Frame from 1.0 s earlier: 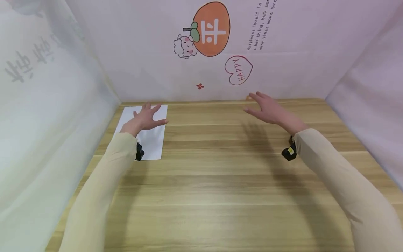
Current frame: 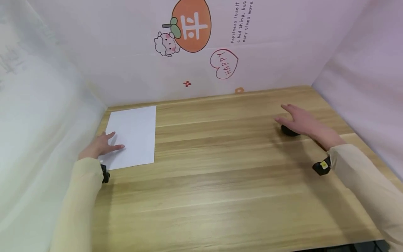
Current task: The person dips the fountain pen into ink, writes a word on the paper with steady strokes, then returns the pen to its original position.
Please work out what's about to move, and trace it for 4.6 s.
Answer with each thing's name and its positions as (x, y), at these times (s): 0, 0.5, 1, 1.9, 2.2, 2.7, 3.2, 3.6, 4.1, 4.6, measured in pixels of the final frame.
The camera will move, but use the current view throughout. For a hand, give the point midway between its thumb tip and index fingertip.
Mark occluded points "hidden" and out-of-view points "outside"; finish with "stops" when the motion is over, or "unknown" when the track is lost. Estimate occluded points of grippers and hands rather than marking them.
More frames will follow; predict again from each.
white sheet of paper: (130, 137) (133, 137) (152, 137) (186, 139) (195, 140) (211, 141) (218, 142) stops
dark red fountain pen: hidden (315, 136) (315, 136) (314, 134) (313, 134) (313, 133) (314, 132) (315, 133) (316, 129) (317, 119)
left hand: (123, 140) (126, 145) (145, 144) (181, 146) (189, 149) (206, 151) (209, 152) (205, 147) (203, 142) unknown
right hand: (282, 112) (310, 121) (317, 128) (313, 138) (311, 138) (311, 137) (316, 136) (315, 133) (316, 126) (314, 121)

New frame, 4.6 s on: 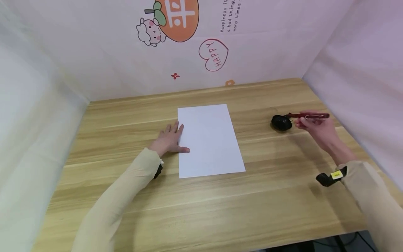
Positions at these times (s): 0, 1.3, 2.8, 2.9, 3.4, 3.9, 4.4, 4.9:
dark red fountain pen: (307, 115) (304, 109) (249, 103) (239, 103) (207, 105) (198, 109) (202, 109) (207, 109)
right hand: (304, 117) (294, 115) (241, 106) (232, 106) (202, 109) (193, 112) (196, 112) (202, 112)

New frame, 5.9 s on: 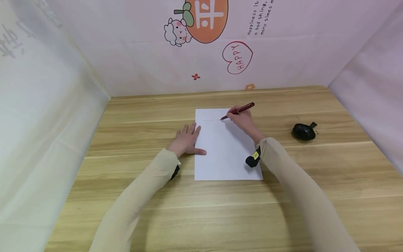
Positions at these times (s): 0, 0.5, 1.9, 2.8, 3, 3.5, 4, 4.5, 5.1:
dark red fountain pen: (238, 111) (243, 111) (259, 112) (265, 113) (266, 113) (267, 113) (245, 103) (235, 103) (236, 108)
right hand: (232, 114) (237, 114) (252, 114) (258, 114) (258, 114) (259, 114) (240, 105) (231, 106) (232, 110)

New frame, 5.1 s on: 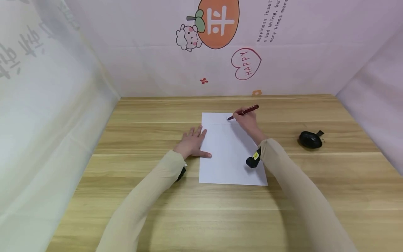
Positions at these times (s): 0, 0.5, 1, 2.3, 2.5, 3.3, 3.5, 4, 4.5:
dark red fountain pen: (243, 113) (244, 116) (245, 120) (246, 128) (245, 129) (244, 134) (244, 135) (243, 139) (243, 141)
right hand: (238, 115) (240, 118) (240, 122) (238, 129) (238, 131) (237, 137) (236, 138) (235, 142) (235, 145)

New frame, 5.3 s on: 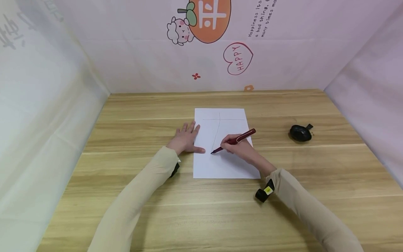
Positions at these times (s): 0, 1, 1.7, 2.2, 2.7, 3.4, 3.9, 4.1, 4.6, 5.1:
dark red fountain pen: (234, 141) (231, 147) (232, 137) (237, 107) (237, 110) (240, 113) (241, 115) (242, 115) (243, 117) (244, 118)
right hand: (225, 146) (222, 151) (224, 141) (231, 111) (231, 113) (233, 116) (234, 117) (235, 118) stops

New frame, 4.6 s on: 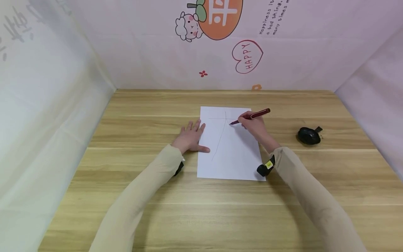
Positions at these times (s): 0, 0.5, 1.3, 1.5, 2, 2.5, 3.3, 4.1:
dark red fountain pen: (250, 117) (252, 118) (254, 120) (254, 120) (256, 122) (258, 124) (261, 127) (265, 129)
right hand: (243, 118) (244, 120) (246, 123) (247, 123) (248, 124) (249, 126) (253, 130) (256, 132)

